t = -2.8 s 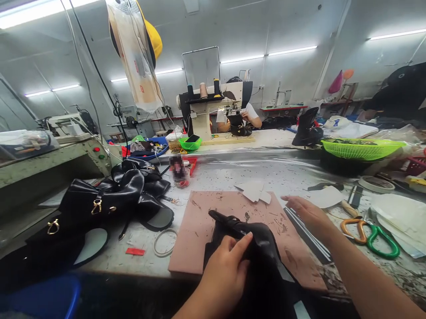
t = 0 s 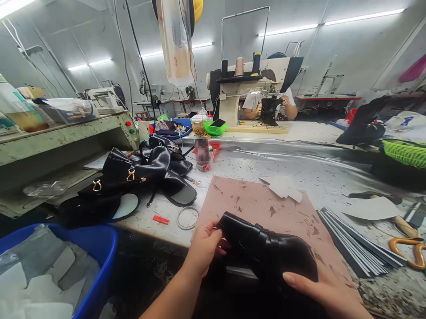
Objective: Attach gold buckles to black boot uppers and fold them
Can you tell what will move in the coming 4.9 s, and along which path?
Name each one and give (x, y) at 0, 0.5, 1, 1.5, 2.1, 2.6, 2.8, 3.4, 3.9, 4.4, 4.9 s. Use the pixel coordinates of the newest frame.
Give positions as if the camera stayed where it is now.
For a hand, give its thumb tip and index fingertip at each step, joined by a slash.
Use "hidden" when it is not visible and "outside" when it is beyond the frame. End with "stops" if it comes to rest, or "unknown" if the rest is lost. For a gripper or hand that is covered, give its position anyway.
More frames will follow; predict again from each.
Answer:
black leather boot upper: (270, 257) (271, 258) (275, 257) (275, 257) (274, 256) (275, 257) (275, 258) (278, 258) (278, 257) (278, 254) (278, 250)
left hand: (228, 230)/(229, 224) (231, 220)/(228, 229) (235, 217)/(234, 222) (242, 226)/(238, 230) (250, 244)/(249, 248) (243, 226)/(238, 231) (245, 225)/(239, 231) (251, 231)/(248, 231) (265, 243)/(260, 237) (268, 242)/(264, 239) (276, 242)/(269, 239)
right hand: (283, 265)/(271, 247) (283, 268)/(272, 249) (288, 265)/(279, 258) (292, 266)/(279, 254) (292, 268)/(279, 255) (290, 264)/(277, 250) (291, 266)/(278, 251) (293, 266)/(281, 253) (293, 263)/(281, 252) (301, 281)/(279, 256) (302, 269)/(283, 257)

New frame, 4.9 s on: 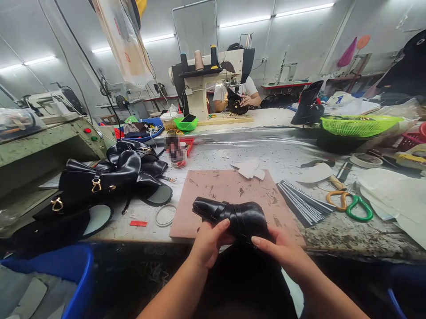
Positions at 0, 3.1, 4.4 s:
black leather boot upper: (236, 226) outside outside
left hand: (233, 220)/(232, 219) outside outside
right hand: (251, 236)/(243, 231) outside outside

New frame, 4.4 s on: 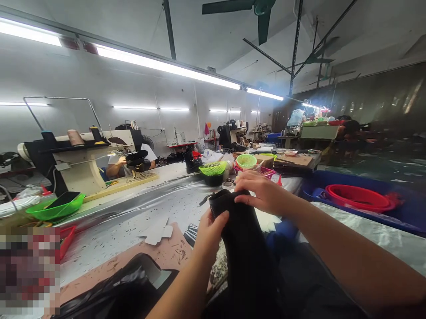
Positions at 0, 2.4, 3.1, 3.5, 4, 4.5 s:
black leather boot upper: (243, 244) (116, 310) (97, 317) outside outside outside
right hand: (233, 199)/(233, 192) (132, 289)/(133, 282) outside outside outside outside

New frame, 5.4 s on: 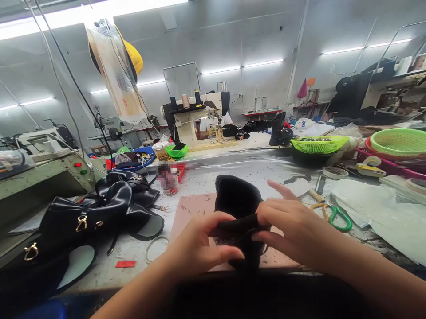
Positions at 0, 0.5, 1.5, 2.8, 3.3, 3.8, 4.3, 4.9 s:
black leather boot upper: (240, 222) (236, 226) (233, 226) (245, 235) (248, 249) (245, 259) (242, 257) (248, 250)
left hand: (240, 250)/(239, 229) (231, 227)/(234, 225) (229, 233)/(222, 243) (230, 251)/(226, 256) (219, 259)/(232, 254) (218, 270)/(228, 264) (237, 253)/(230, 249) (243, 240)/(238, 238)
right hand: (255, 226)/(269, 235) (245, 220)/(259, 224) (242, 220)/(252, 224) (248, 240)/(262, 241) (243, 242)/(253, 237) (256, 243)/(275, 246) (254, 240)/(269, 246) (257, 236)/(271, 237)

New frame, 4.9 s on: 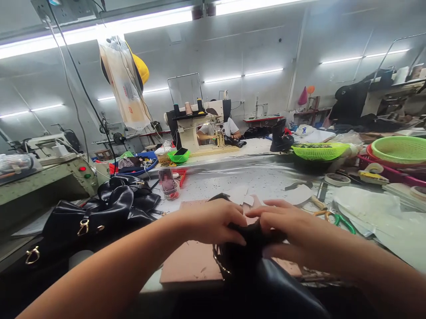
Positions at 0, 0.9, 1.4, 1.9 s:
left hand: (244, 247)/(238, 245) (229, 251)/(228, 250) (226, 252)/(232, 249) (230, 243)/(236, 245)
right hand: (257, 243)/(271, 245) (242, 235)/(240, 238) (236, 237)/(250, 237) (235, 239)/(255, 237)

